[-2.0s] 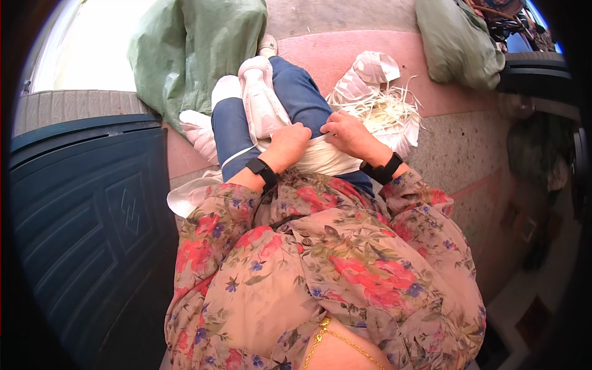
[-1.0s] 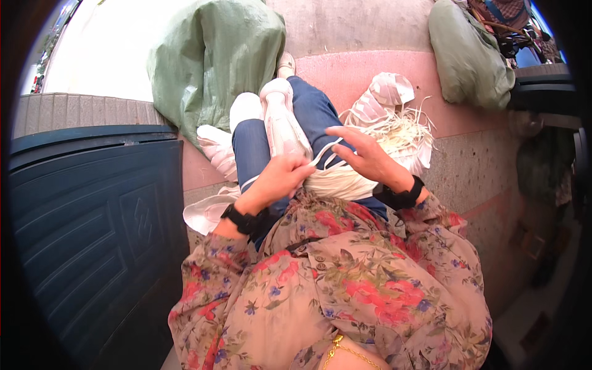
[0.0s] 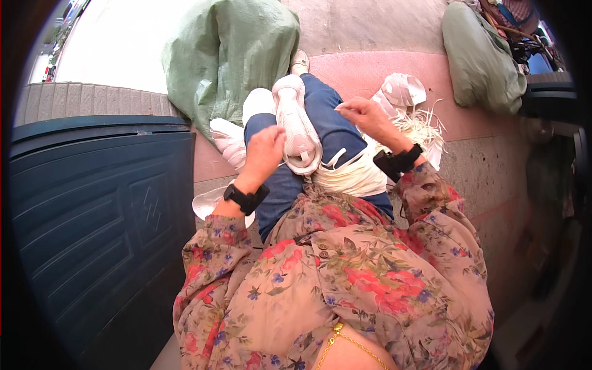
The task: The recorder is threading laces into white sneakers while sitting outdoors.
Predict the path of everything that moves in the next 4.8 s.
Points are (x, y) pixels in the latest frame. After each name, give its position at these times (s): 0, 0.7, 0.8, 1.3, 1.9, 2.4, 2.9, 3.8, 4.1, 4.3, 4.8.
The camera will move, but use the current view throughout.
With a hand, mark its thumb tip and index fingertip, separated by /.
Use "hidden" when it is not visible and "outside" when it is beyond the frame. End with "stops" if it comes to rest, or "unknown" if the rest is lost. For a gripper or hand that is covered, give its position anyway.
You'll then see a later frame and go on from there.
cream flat shoelace: (337, 155) (317, 152) (318, 152) (318, 153) (288, 109) (291, 111) (292, 111) (303, 108) (299, 108) (295, 116) (302, 106)
left hand: (286, 139)/(282, 130) (295, 114)/(286, 114) (294, 114)/(286, 114) (294, 114)/(285, 110) (289, 114)/(284, 108) (168, 127)/(170, 129) (73, 217)/(77, 218) (296, 108)/(298, 112) (297, 112)/(300, 111) (295, 122)/(297, 126) (301, 116)/(295, 118)
right hand: (342, 110)/(339, 111) (306, 108)/(308, 110) (306, 108)/(308, 110) (303, 108)/(307, 110) (297, 108)/(291, 103) (360, 125)/(359, 121) (524, 123)/(524, 121) (312, 112)/(313, 113) (312, 110)/(310, 110) (301, 115)/(299, 115) (311, 115)/(310, 114)

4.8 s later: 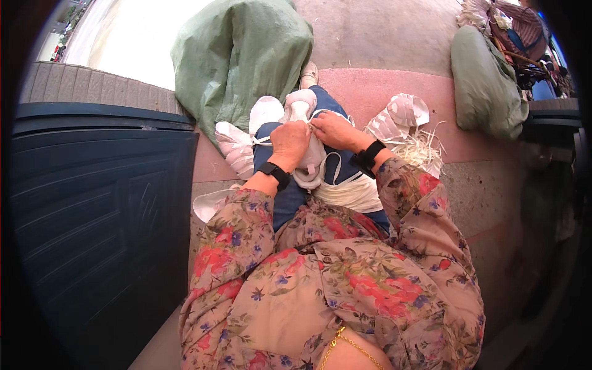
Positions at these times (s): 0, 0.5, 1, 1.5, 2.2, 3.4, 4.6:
cream flat shoelace: (310, 120) (295, 130) (312, 128) (310, 127) (322, 141) (299, 124) (309, 136)
white sneaker with pink tongue tab: (309, 143) (302, 133) (303, 142) (303, 142) (303, 143) (302, 144) (298, 136)
left hand: (308, 130)/(301, 132) (306, 148)/(302, 148) (277, 147)/(280, 144) (290, 132)/(290, 133) (305, 117)/(298, 118) (294, 129)/(288, 132) (326, 165)/(325, 161)
right hand: (317, 131)/(316, 129) (315, 137)/(309, 128) (481, 141)/(478, 135) (323, 125)/(322, 127) (368, 156)/(368, 163) (308, 115)/(309, 129) (347, 159)/(346, 167)

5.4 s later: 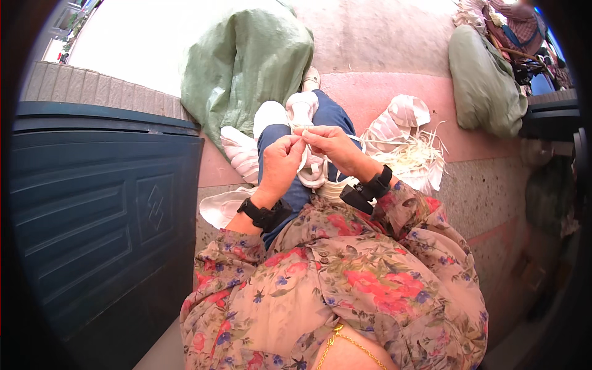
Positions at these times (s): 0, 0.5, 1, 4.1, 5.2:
cream flat shoelace: (304, 153) (323, 134) (331, 124) (324, 68) (320, 104)
left hand: (303, 142)/(305, 143) (297, 128)/(295, 121) (293, 124)/(297, 120) (291, 135)/(289, 137) (303, 117)/(303, 117)
right hand: (305, 132)/(295, 134) (350, 125)/(339, 127) unknown

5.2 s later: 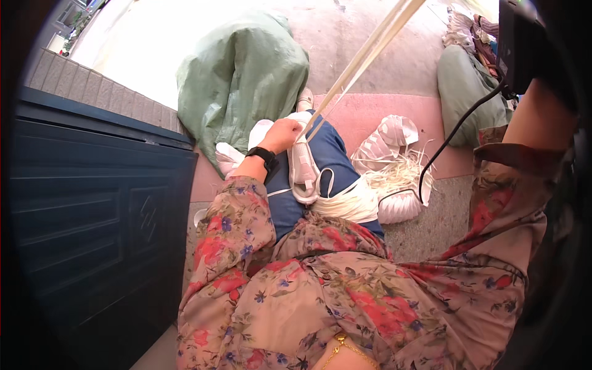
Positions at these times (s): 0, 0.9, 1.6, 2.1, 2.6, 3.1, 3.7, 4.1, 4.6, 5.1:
cream flat shoelace: (316, 120) (299, 140) (301, 143) (298, 144) (298, 143) (298, 142) (295, 144) (297, 142) (298, 142) (310, 137)
left hand: (300, 132)/(299, 132) (194, 107)/(200, 117) (276, 150)/(278, 152) (281, 162)/(280, 163) (284, 150)/(280, 150) (285, 149)/(282, 149) (286, 161)/(277, 152) (284, 158)/(278, 154) (286, 157)/(284, 151) (303, 140)/(298, 136)

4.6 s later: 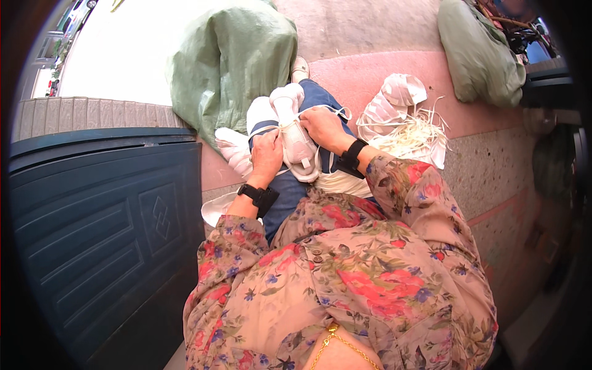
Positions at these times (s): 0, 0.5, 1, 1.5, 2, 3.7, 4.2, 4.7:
cream flat shoelace: (290, 122) (302, 115) (305, 110) (309, 114) (318, 120) (301, 84) (290, 125) (293, 126)
left hand: (281, 139)/(279, 133) (294, 120)/(289, 116) (294, 117)/(291, 108) (311, 100)/(305, 88) (294, 102)/(294, 102) (295, 119)/(300, 117) (144, 148)/(156, 148) (276, 142)/(280, 141)
right hand: (303, 122)/(307, 122) (310, 129)/(310, 127) (306, 131)/(303, 129) (326, 99)/(325, 100) unknown

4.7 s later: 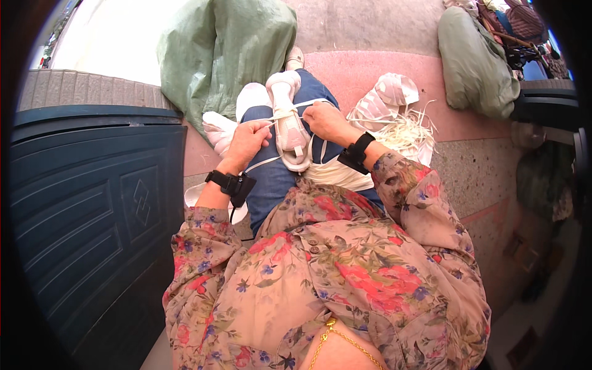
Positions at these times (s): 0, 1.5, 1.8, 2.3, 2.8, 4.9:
cream flat shoelace: (286, 113) (287, 112) (288, 112) (290, 106) (297, 96) (300, 116)
left hand: (268, 128)/(272, 128) (273, 116)/(270, 106) (274, 125)/(272, 118) (281, 114)/(276, 112) (297, 95)/(294, 95) (273, 115)/(278, 110)
right hand: (307, 117)/(308, 119) (303, 122)/(304, 119) (305, 120)/(309, 118) (303, 121)/(304, 119) (299, 114)/(299, 113) (477, 57)/(487, 77)

